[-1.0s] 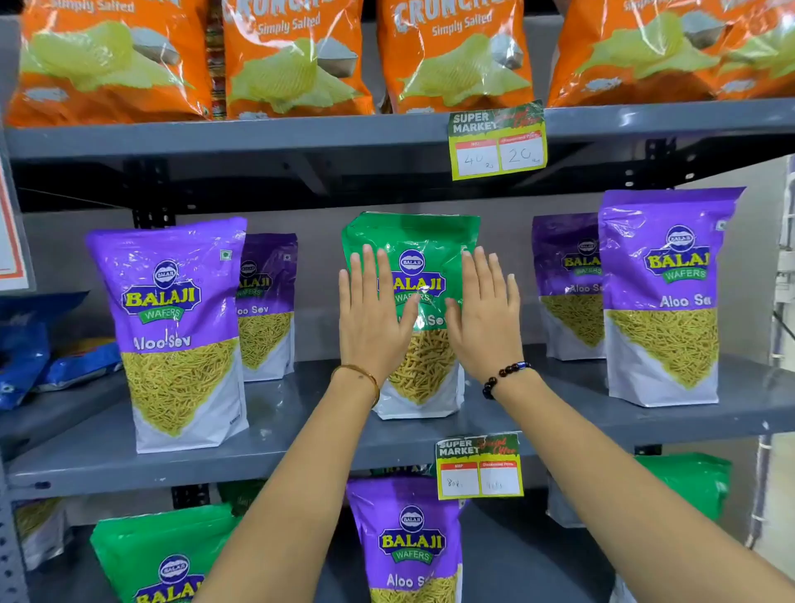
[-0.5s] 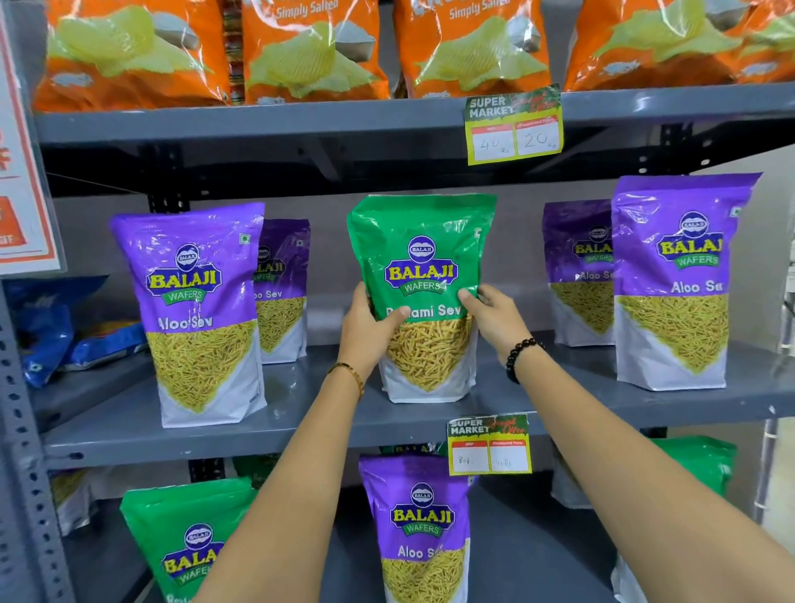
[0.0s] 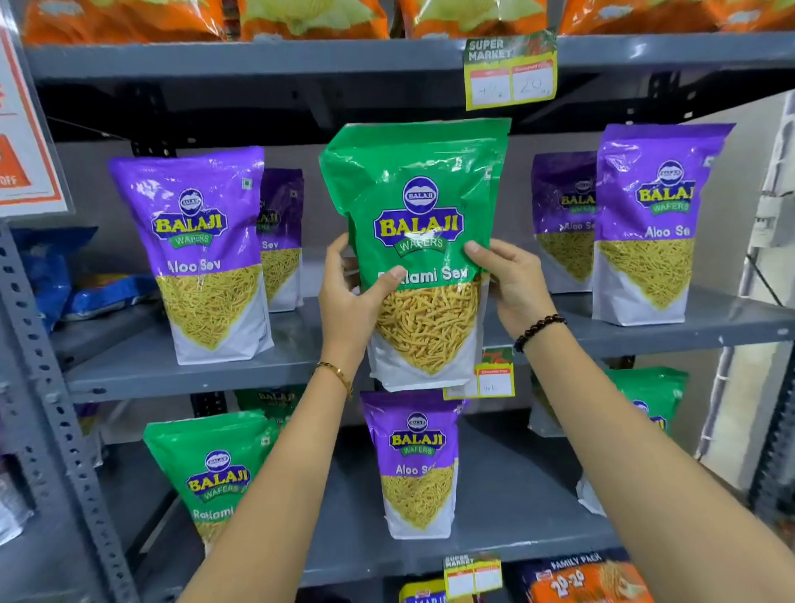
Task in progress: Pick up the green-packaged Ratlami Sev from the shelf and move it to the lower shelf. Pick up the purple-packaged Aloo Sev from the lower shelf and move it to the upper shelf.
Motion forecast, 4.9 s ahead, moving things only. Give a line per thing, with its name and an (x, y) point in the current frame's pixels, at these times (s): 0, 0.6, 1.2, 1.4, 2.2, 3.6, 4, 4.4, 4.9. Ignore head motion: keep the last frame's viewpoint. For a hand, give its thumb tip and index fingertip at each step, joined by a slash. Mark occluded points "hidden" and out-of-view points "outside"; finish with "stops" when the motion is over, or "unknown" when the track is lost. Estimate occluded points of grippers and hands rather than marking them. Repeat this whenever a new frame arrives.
green Ratlami Sev packet: (421, 259) (516, 460) (525, 453) (523, 448) (521, 455) stops
purple Aloo Sev packet: (415, 464) (415, 464) (415, 464) (415, 464) (416, 455) (399, 293) (435, 254) (432, 253) (429, 252)
left hand: (402, 269)/(359, 235) (509, 475)/(468, 428) (510, 468)/(482, 435) (507, 460)/(482, 435) (406, 500)/(387, 481) (366, 327)/(359, 309) (406, 265)/(408, 263) (434, 335)/(407, 305) (423, 330)/(401, 311)
right hand: (462, 252)/(456, 249) (555, 457)/(554, 452) (549, 445)/(560, 444) (554, 442)/(566, 436) (429, 494)/(444, 469) (432, 307)/(435, 305) (465, 255)/(459, 253) (448, 333)/(450, 306) (451, 329)/(448, 309)

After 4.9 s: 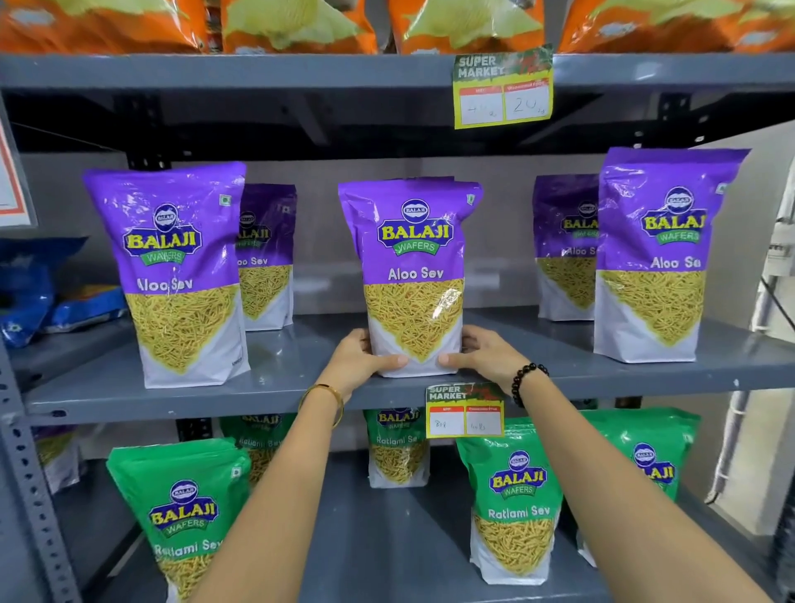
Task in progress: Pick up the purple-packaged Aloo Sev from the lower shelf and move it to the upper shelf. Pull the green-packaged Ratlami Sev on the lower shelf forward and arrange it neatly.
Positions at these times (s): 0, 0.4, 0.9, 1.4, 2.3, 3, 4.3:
green Ratlami Sev packet: (514, 501) (514, 501) (514, 501) (514, 501) (515, 493) (405, 495) (398, 500)
purple Aloo Sev packet: (414, 277) (410, 278) (410, 277) (410, 277) (414, 320) stops
left hand: (408, 360)/(387, 338) (404, 360)/(389, 338) (405, 363)/(386, 338) (407, 347)/(368, 319) (484, 526)/(453, 495) (396, 537)/(376, 515) (386, 577)/(367, 557)
right hand: (437, 360)/(437, 337) (436, 360)/(440, 340) (436, 361)/(438, 341) (442, 342)/(468, 315) (534, 526)/(557, 501) (424, 528)/(436, 504) (418, 576)/(427, 549)

